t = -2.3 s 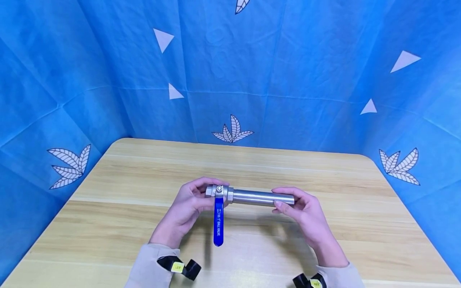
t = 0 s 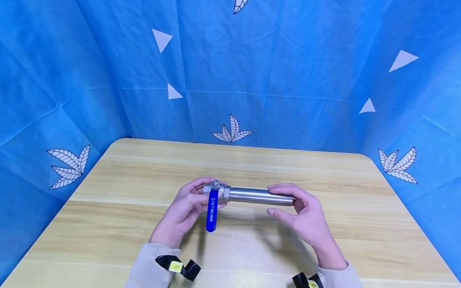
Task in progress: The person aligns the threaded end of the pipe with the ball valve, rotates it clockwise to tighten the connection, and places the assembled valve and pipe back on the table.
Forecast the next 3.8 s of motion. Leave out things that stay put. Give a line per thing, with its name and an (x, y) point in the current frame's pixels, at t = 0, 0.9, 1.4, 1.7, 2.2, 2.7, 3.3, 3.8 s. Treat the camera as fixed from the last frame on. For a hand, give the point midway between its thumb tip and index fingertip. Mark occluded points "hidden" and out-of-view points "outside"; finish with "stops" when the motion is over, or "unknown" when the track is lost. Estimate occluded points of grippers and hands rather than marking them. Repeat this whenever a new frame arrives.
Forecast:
steel ball valve with blue handle: (215, 194) (215, 194) (215, 197) (215, 199) (217, 198) (219, 203) stops
left hand: (213, 189) (216, 190) (219, 197) (219, 198) (221, 196) (222, 203) (222, 205) (218, 206)

